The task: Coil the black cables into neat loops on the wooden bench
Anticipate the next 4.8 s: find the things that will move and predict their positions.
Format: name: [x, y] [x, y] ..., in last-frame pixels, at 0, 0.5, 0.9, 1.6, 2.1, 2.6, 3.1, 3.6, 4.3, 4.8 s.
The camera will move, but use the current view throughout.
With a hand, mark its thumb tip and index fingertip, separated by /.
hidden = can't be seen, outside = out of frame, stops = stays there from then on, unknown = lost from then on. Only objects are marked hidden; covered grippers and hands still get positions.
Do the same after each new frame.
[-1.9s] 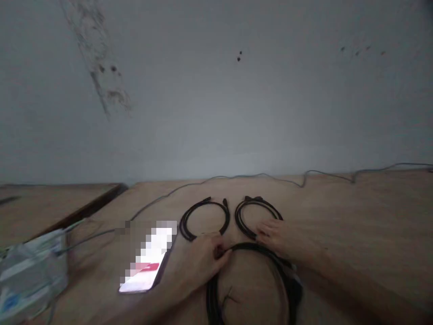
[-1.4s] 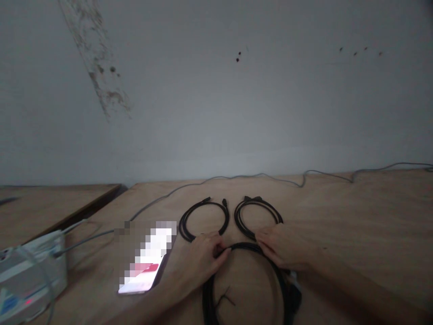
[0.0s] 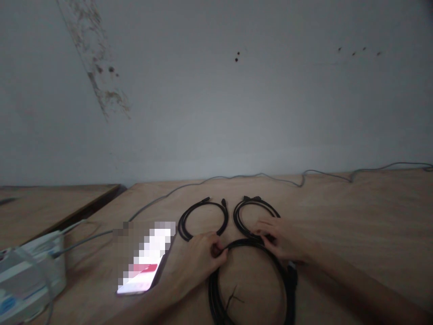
right hand: [265, 239]/[253, 236] [256, 240]/[250, 245] [255, 244]/[246, 243] [258, 239]/[251, 242] [254, 242]/[252, 243] [251, 245]/[247, 241] [252, 243]/[253, 243] [254, 246]/[254, 243] [255, 250]/[261, 247] [268, 250]/[267, 246]

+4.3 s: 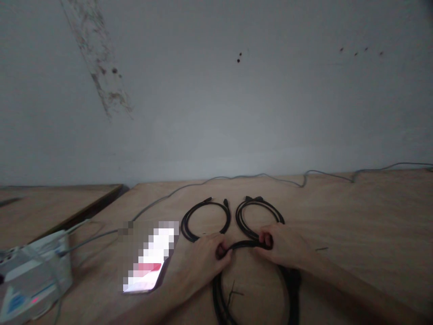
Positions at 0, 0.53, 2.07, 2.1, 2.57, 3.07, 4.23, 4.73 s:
black cable coil with twist tie: [255, 287] [256, 285] [253, 270] [253, 268] [252, 261] [250, 261] stops
left hand: [229, 253]/[225, 255] [227, 253]/[224, 255] [221, 249]/[213, 257] [222, 248]/[214, 256] [223, 254]/[210, 263] [222, 254]/[210, 263] [226, 251]/[214, 257] [224, 250]/[214, 252]
right hand: [258, 250]/[264, 247] [270, 250]/[270, 246] [266, 233]/[270, 235] [266, 233]/[270, 235] [255, 236]/[258, 236] [255, 303]/[251, 285] [270, 257]/[267, 233] [269, 265]/[261, 231]

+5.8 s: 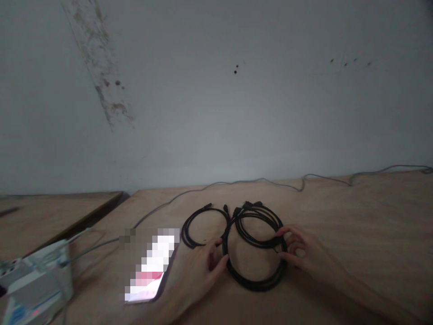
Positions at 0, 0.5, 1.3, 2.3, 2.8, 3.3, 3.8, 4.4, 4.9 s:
black cable coil with twist tie: [254, 249] [259, 232] [260, 235] [255, 263] [252, 281] [255, 285] [261, 291] stops
coiled black cable: [259, 225] [259, 225] [259, 225] [259, 225] [259, 222] [262, 218] [245, 218] [239, 228] [240, 227]
left hand: [229, 256]/[225, 244] [242, 243]/[235, 224] [242, 240]/[234, 226] [233, 242]/[225, 253] [222, 263]/[218, 264] [223, 267]/[218, 268] [229, 243]/[232, 230] [228, 249]/[231, 250] [226, 247]/[230, 245]
right hand: [280, 253]/[279, 237] [281, 232]/[280, 222] [282, 235]/[279, 227] [276, 257]/[278, 254] [282, 244]/[269, 241] [280, 233]/[272, 232] [261, 234]/[254, 234] [259, 246]/[253, 243] [265, 241]/[260, 244]

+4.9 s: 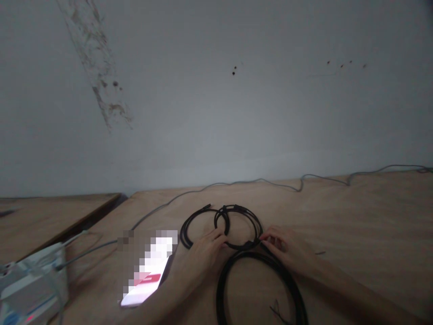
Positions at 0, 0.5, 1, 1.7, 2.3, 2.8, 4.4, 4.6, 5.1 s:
black cable coil with twist tie: [260, 292] [260, 292] [264, 280] [262, 264] [262, 235] [260, 225] [264, 222] stops
coiled black cable: [238, 227] [217, 224] [214, 224] [212, 223] [210, 222] [209, 223] [227, 239] [227, 236] [249, 273]
left hand: [225, 248]/[229, 246] [203, 251]/[209, 244] [219, 242]/[212, 239] [218, 243]/[217, 239] [214, 240]/[217, 236] [208, 238]/[217, 230] [208, 240]/[211, 218] [209, 240]/[211, 216] [224, 251]/[223, 229]
right hand: [263, 241]/[259, 245] [265, 261]/[265, 248] [273, 249]/[270, 243] [269, 307]/[261, 295] [267, 261]/[257, 256] [274, 248]/[258, 243] [244, 221]/[237, 212] [247, 220]/[240, 207] [269, 253]/[255, 233]

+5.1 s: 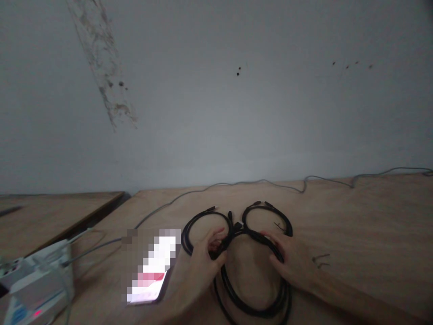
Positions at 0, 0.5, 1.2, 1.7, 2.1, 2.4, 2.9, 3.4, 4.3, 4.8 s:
coiled black cable: [252, 274] [256, 290] [262, 292] stops
left hand: [228, 251]/[226, 229] [233, 262]/[237, 256] [233, 266]/[238, 266] [234, 267]/[237, 268] [233, 266]/[236, 267] [234, 266]/[237, 268] [234, 266]/[237, 267] [234, 265]/[237, 267] [232, 253]/[234, 251] [252, 231]/[247, 212]
right hand: [272, 254]/[258, 234] [268, 258]/[259, 251] [306, 258]/[301, 255] [282, 245]/[270, 240] [284, 244]/[270, 241] [287, 243]/[278, 242] [281, 231]/[286, 225] [282, 232]/[284, 227] [280, 234]/[279, 228] [280, 242]/[277, 235]

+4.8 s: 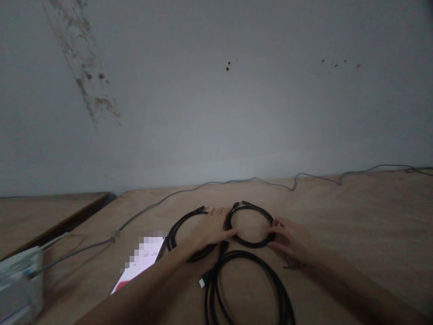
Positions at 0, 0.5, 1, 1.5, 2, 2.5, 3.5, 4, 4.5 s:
left hand: [240, 232]/[236, 212] [238, 231]/[233, 222] [222, 252]/[212, 226] [207, 249]/[197, 225] [224, 266]/[220, 260] [220, 263]/[219, 255] [211, 261]/[215, 256] stops
right hand: [269, 241]/[266, 235] [269, 238]/[270, 239] [269, 239]/[268, 240] [270, 240]/[267, 239] [272, 244]/[264, 238] [270, 243]/[263, 236] [298, 265]/[297, 262] unknown

